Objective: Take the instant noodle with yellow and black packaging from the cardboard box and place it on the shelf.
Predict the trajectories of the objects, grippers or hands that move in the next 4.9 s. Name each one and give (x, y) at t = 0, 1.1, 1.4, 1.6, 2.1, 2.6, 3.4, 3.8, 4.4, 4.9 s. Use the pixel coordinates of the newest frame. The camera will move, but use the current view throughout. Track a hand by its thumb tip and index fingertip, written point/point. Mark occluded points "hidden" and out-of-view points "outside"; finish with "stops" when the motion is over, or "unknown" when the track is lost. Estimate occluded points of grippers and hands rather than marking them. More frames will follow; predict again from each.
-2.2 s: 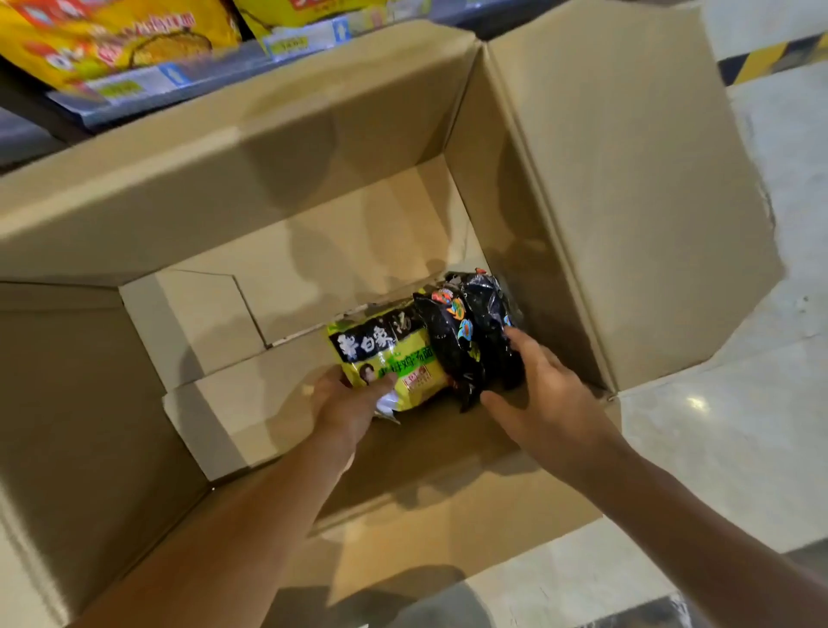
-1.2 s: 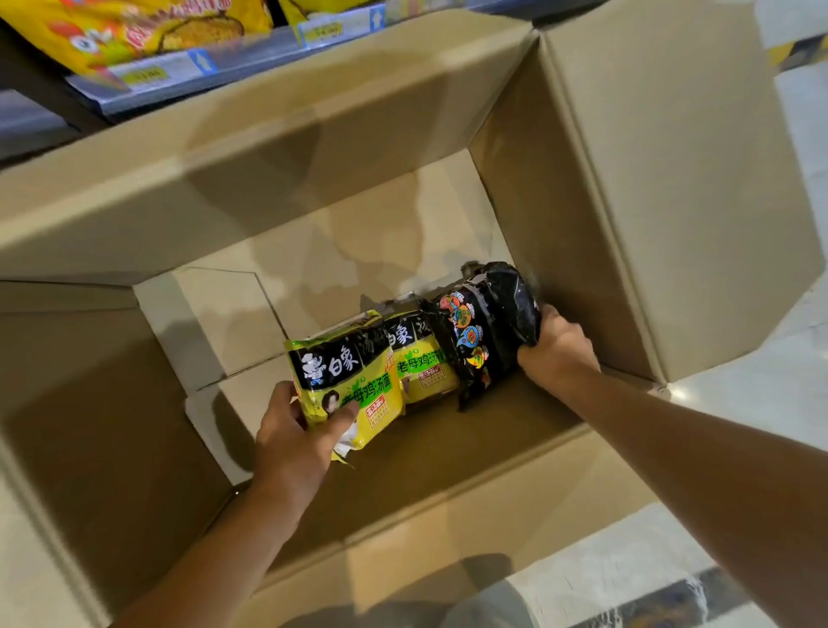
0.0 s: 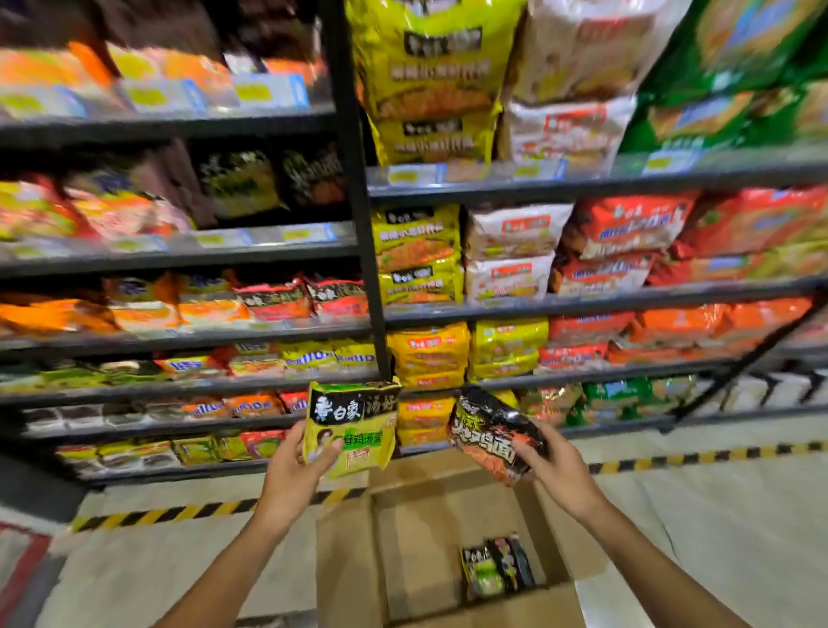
yellow and black noodle packet: (351, 426) (103, 416) (62, 359) (99, 318) (154, 270) (202, 205) (253, 197) (238, 195) (243, 200) (243, 200)
black noodle packet: (494, 434) (292, 385) (221, 350) (240, 336) (251, 277) (274, 255) (274, 241) (271, 218) (275, 185) (302, 185)
left hand: (346, 439)/(323, 412) (3, 472)/outside outside outside (77, 269)/(60, 248) (151, 215)/(132, 185) (207, 197)/(196, 200) (198, 185)/(193, 184) (238, 229)/(235, 208) (219, 253)/(220, 225)
right hand: (517, 443)/(524, 430) (315, 389)/(328, 347) (242, 357)/(256, 334) (265, 348)/(276, 325) (254, 272)/(293, 260) (291, 256)/(306, 242) (291, 247)/(302, 237) (288, 223)/(298, 216) (289, 174)/(304, 170) (319, 187)/(329, 188)

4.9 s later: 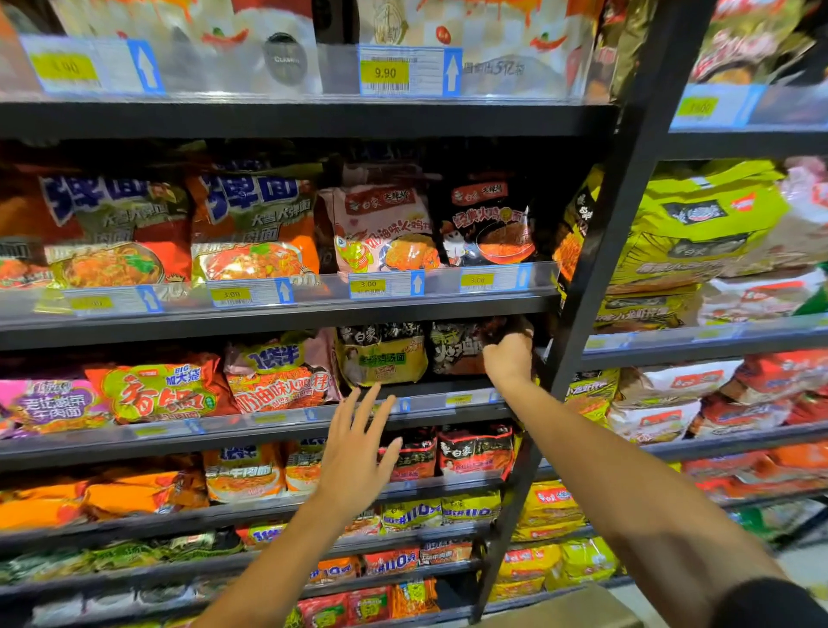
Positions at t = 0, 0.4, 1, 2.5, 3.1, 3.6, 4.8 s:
black noodle packet: (471, 347) (463, 355) (466, 347) (484, 385) stops
left hand: (398, 436)/(389, 398) (381, 457)/(375, 416) (376, 463)/(369, 419) outside outside outside outside
right hand: (495, 351)/(501, 350) (463, 381)/(481, 352) (447, 364)/(470, 366) outside outside outside outside

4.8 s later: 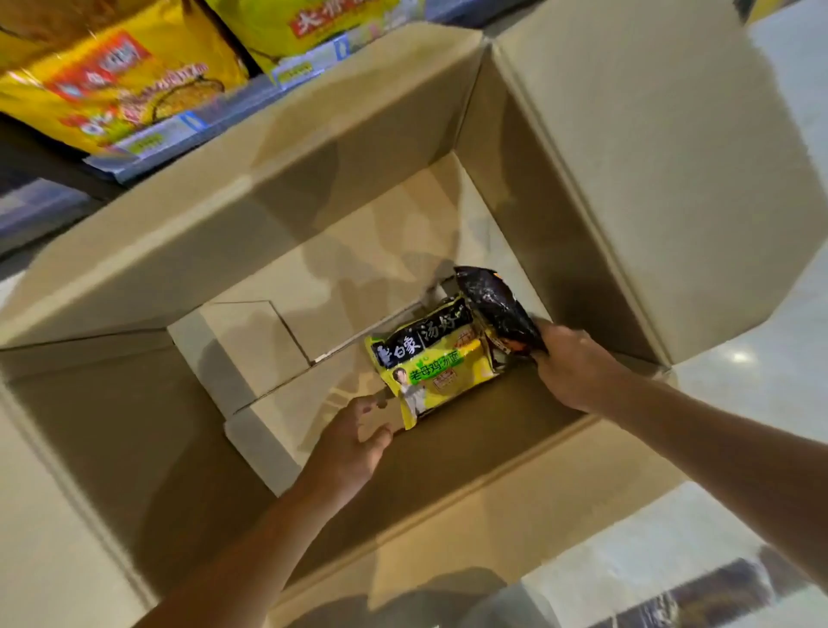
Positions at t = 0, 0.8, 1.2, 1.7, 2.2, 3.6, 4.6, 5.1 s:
yellow and black noodle packet: (431, 361) (428, 363) (421, 364) (140, 412) hidden hidden hidden hidden
black noodle packet: (498, 311) (486, 300) (480, 293) (410, 326) hidden hidden hidden hidden
left hand: (390, 426)/(388, 401) (403, 368)/(395, 367) (408, 383)/(398, 366) (116, 461)/(91, 470) unknown
right hand: (540, 353)/(522, 321) (524, 339)/(502, 316) (484, 327)/(500, 306) (427, 404)/(460, 382) unknown

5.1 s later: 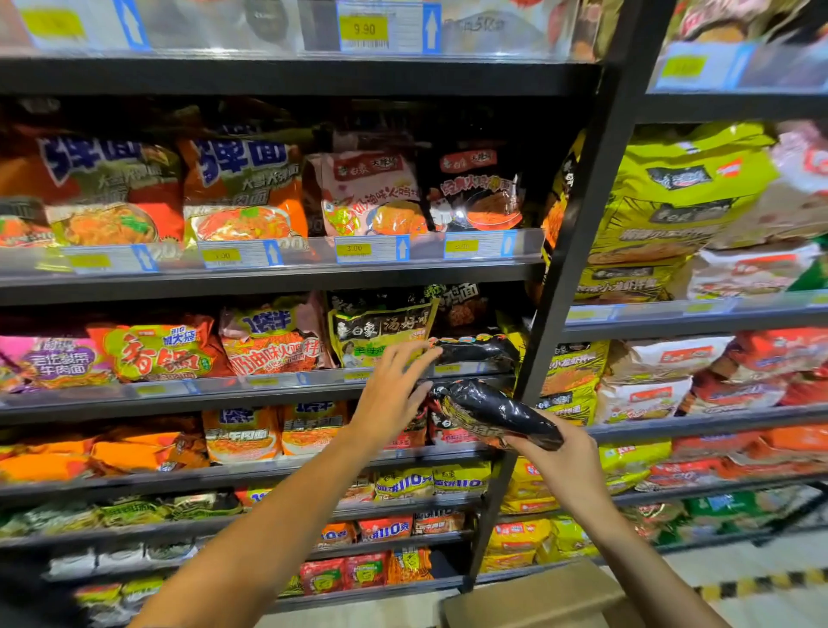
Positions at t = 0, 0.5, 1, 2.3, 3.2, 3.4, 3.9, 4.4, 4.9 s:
black noodle packet: (494, 414) (487, 373) (462, 329) (461, 320) stops
left hand: (432, 383)/(438, 349) (431, 330)/(420, 315) (401, 344)/(404, 320) (395, 381)/(395, 343) (401, 362)/(395, 327) (401, 365)/(395, 328) (412, 362)/(400, 329) (409, 275)/(409, 239) (405, 236)/(398, 217)
right hand: (508, 442)/(515, 412) (501, 395)/(511, 365) (477, 337)/(506, 314) (433, 365)/(443, 333) (430, 346)/(446, 335) (426, 335)/(448, 334) (445, 362)/(452, 333) (470, 264)/(465, 230) (422, 238)/(433, 221)

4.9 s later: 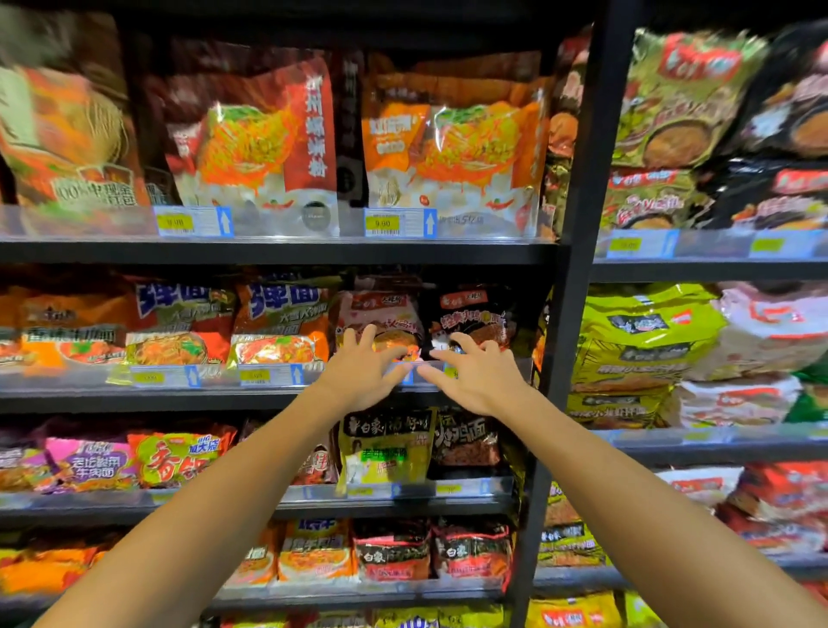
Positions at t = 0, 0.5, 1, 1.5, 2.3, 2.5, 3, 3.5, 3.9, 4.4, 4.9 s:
left hand: (409, 366)/(405, 347) (412, 367)/(405, 342) (319, 394)/(320, 354) (160, 386)/(176, 353) (172, 380)/(192, 342) (110, 377)/(132, 341) outside outside outside outside outside
right hand: (422, 369)/(435, 352) (411, 349)/(435, 342) (428, 385)/(438, 345) (268, 401)/(280, 352) (180, 358)/(238, 344) (160, 360)/(196, 335) outside outside outside outside outside

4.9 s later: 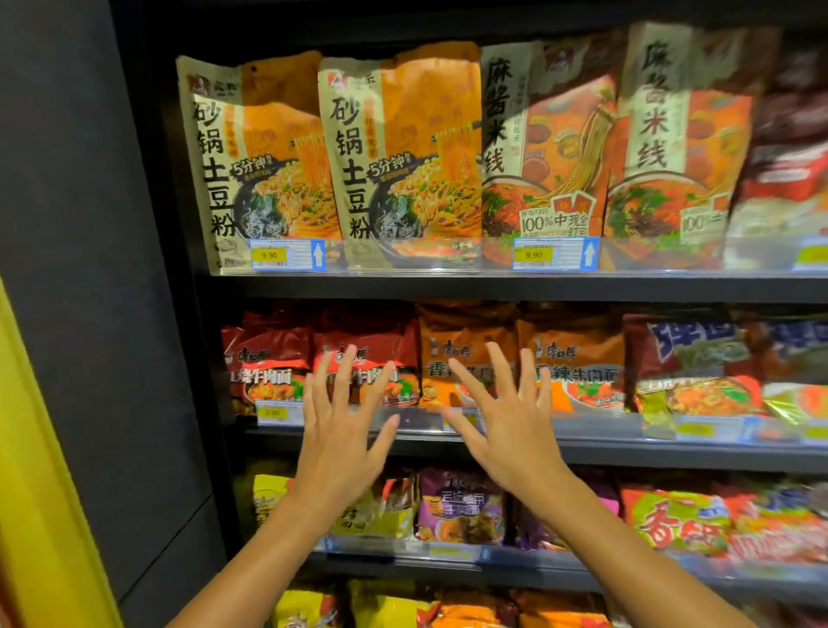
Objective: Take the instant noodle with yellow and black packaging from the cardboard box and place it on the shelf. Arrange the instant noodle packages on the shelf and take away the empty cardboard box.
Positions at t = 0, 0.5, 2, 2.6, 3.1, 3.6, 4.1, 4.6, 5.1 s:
left hand: (395, 416)/(390, 363) (420, 402)/(400, 363) outside outside outside outside outside outside outside
right hand: (447, 408)/(455, 359) (506, 382)/(531, 366) outside unknown

